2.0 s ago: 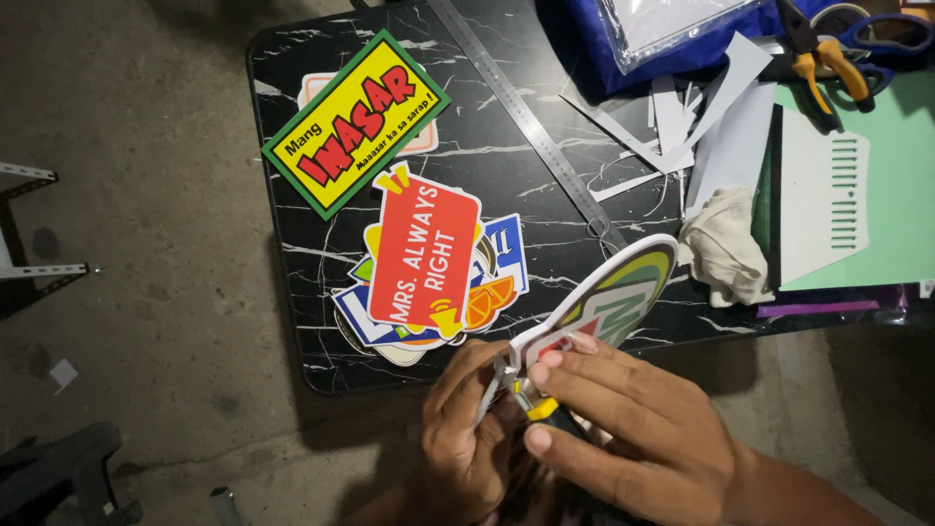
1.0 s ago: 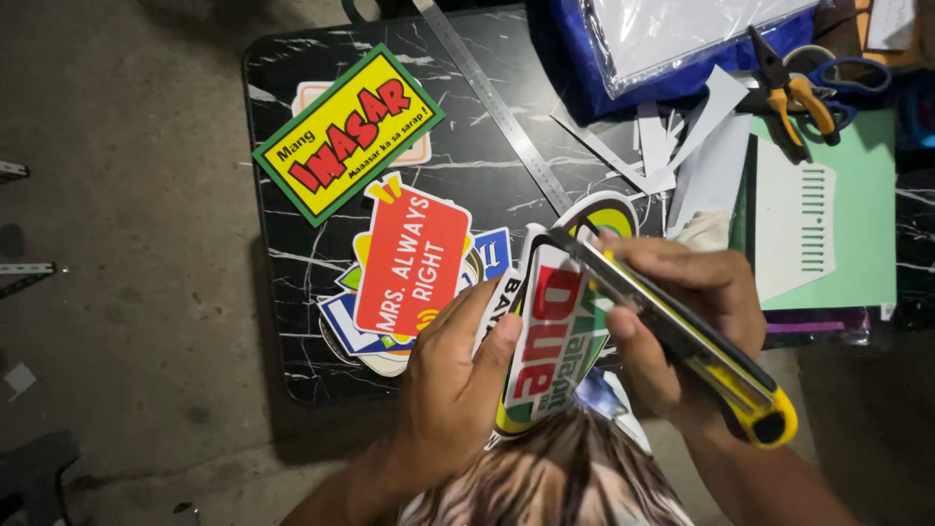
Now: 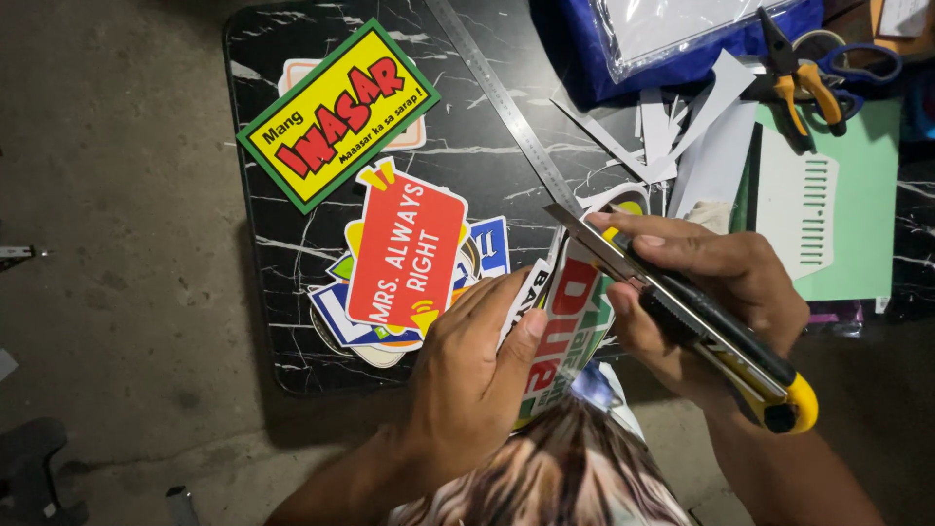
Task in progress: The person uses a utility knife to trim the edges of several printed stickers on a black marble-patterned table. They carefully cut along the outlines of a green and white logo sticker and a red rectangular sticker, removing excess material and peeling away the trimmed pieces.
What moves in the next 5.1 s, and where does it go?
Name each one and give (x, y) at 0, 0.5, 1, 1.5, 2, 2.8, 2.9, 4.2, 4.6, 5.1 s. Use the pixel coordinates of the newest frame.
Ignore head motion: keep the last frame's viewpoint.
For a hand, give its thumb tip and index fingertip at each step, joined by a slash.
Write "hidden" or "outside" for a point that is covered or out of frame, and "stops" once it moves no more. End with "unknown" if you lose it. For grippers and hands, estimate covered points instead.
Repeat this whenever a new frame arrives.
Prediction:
yellow and black utility knife: (690, 319) (688, 321) (686, 327) (684, 330) (693, 329) (684, 340) (684, 342) (672, 362) stops
right hand: (622, 284)/(664, 244) (622, 284)/(665, 252) (611, 284)/(649, 250) (602, 287)/(640, 249) (621, 291)/(663, 254) (596, 295)/(634, 259) (596, 297)/(634, 260) (587, 316)/(611, 280) (585, 328)/(624, 293) (595, 334)/(639, 290)

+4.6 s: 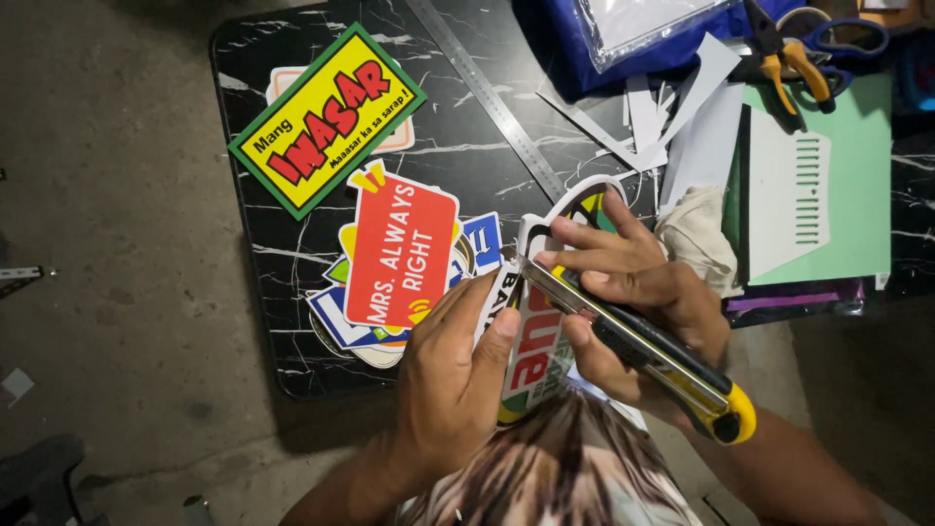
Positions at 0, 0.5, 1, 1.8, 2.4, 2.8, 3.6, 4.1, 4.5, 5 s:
green and white 'Malapit na Due' logo sticker: (549, 314) (551, 314) (581, 306) (587, 301) (578, 306) (569, 307) (521, 283) (512, 347) (491, 359) (484, 408)
yellow and black utility knife: (643, 348) (646, 352) (741, 266) (743, 304) (743, 256) (719, 251) (707, 286) (711, 370) (695, 391) (691, 389)
left hand: (507, 308)/(515, 266) (507, 308)/(516, 269) (492, 302)/(516, 274) (485, 266)/(475, 260) (424, 235)/(424, 248) (483, 236)/(493, 247) (439, 233)/(470, 206) (419, 317)/(454, 281) (459, 279)/(457, 247) (504, 301)/(483, 289)
right hand: (565, 322)/(600, 284) (575, 327)/(615, 280) (666, 234)/(736, 189) (658, 277)/(739, 247) (662, 238)/(707, 203) (642, 239)/(682, 201) (637, 251)/(660, 217) (631, 333)/(664, 303) (611, 361)/(635, 326) (628, 442)/(668, 307)

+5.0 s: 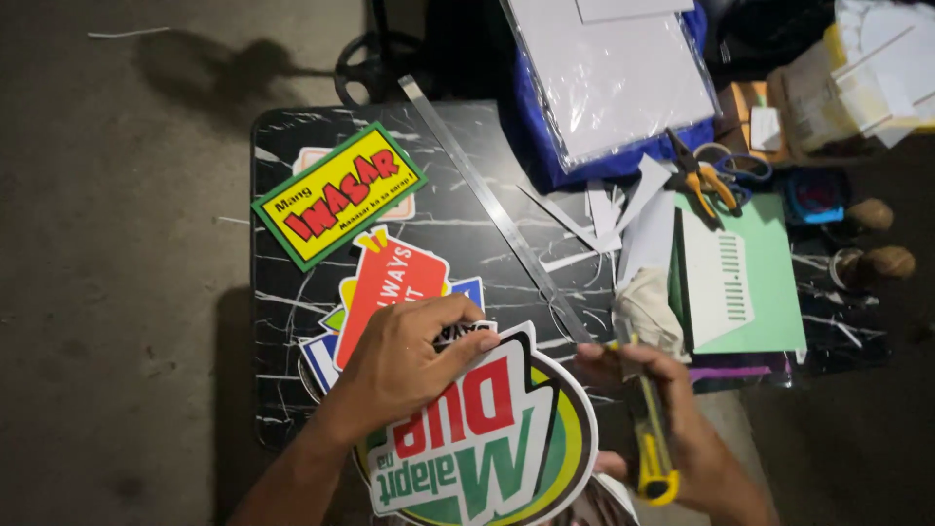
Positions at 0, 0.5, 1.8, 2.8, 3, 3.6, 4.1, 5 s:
green and white 'Malapit na Due' logo sticker: (475, 434) (509, 432) (535, 452) stops
yellow and black utility knife: (646, 421) (635, 388) (578, 360) (573, 363) (574, 364) (571, 365) stops
left hand: (494, 338)/(474, 331) (524, 357)/(500, 349) (546, 383)/(518, 363) stops
right hand: (598, 471)/(623, 353) (652, 505)/(622, 328) (600, 357)/(569, 360) (605, 359)/(567, 358) (604, 359)/(567, 358) (605, 360)/(564, 358) (602, 363)/(561, 360) (599, 365)/(557, 358)

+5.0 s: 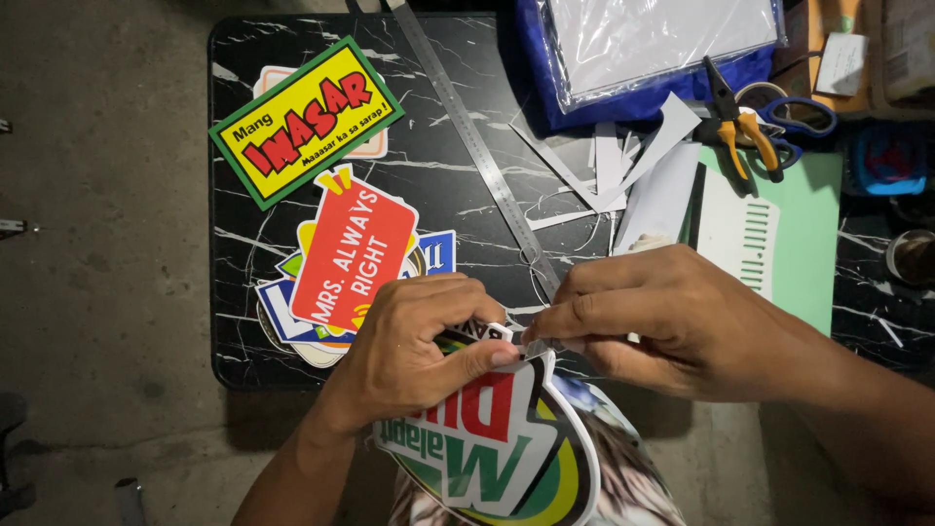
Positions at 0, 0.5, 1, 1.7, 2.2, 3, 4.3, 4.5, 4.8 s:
right hand: (585, 350)/(531, 336) (581, 347)/(534, 334) (581, 349)/(534, 333) (580, 345)/(541, 335) (578, 353)/(534, 332) (580, 350)/(530, 332) (572, 359)/(531, 329) stops

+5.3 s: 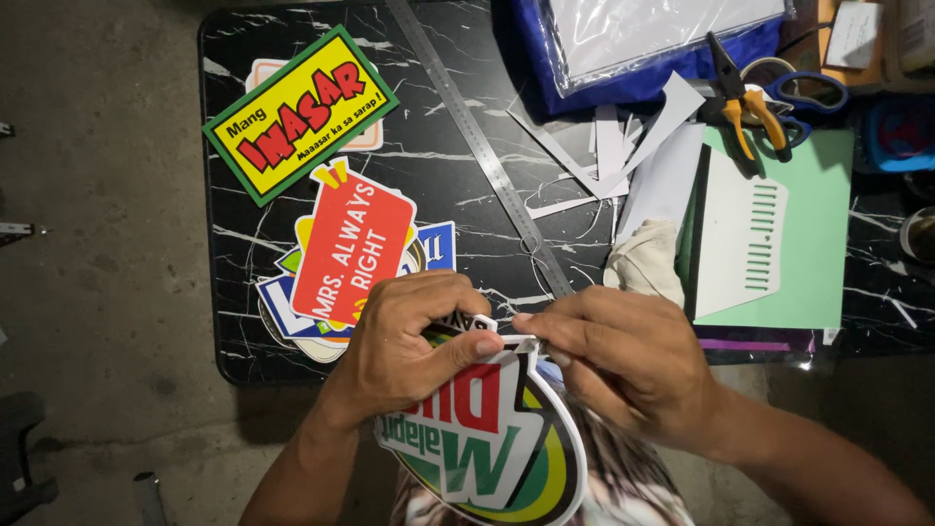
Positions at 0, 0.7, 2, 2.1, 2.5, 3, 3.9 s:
green and white 'Malapit na Due' logo sticker: (479, 430) (480, 429) (472, 425) (472, 424) (468, 416) (464, 348) (509, 309)
yellow and black utility knife: (530, 345) (532, 349) (552, 318) (563, 306) (552, 268) (599, 299) (617, 360)
left hand: (501, 345)/(479, 330) (500, 346)/(477, 327) (494, 339)/(468, 321) (495, 337)/(465, 319) (480, 333)/(456, 310) (440, 298)/(408, 283) (481, 346)/(460, 342)
right hand: (567, 355)/(528, 315) (567, 360)/(534, 327) (561, 311)/(529, 305) (563, 301)/(529, 288) (545, 284)/(539, 248) (569, 269)/(561, 249) (631, 355)/(624, 329)

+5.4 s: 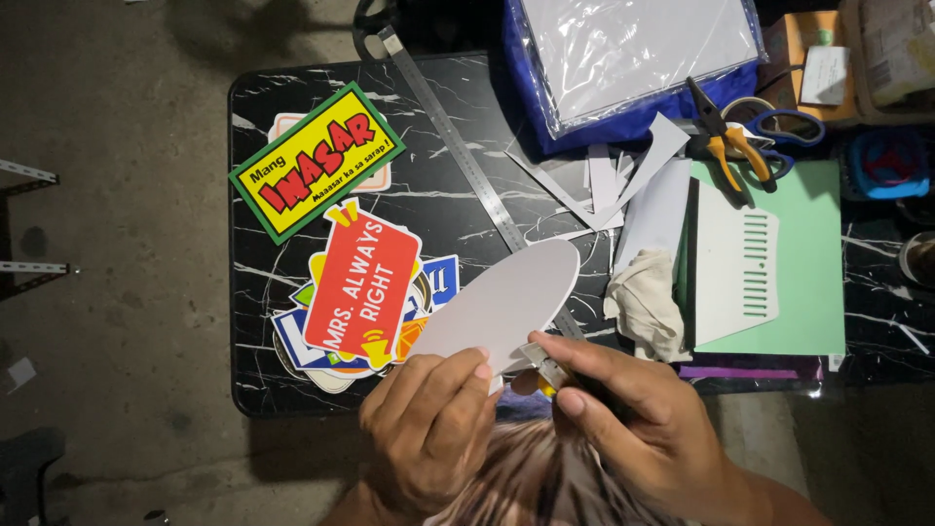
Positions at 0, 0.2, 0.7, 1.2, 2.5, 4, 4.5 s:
green and white 'Malapit na Due' logo sticker: (497, 314) (493, 314) (500, 316) (511, 320) (506, 341) (510, 327) (511, 323)
yellow and black utility knife: (581, 389) (581, 387) (574, 375) (622, 349) (679, 285) (641, 427) (630, 433)
left hand: (496, 386)/(482, 366) (499, 384)/(482, 366) (494, 371)/(481, 359) (494, 368)/(479, 355) (449, 336)/(439, 327) (497, 411)/(490, 376) (502, 407)/(493, 371)
right hand: (565, 401)/(537, 342) (563, 400)/(538, 339) (564, 390)/(544, 328) (567, 359)/(578, 315) (696, 273)/(701, 232) (599, 398)/(623, 359) (586, 405)/(613, 363)

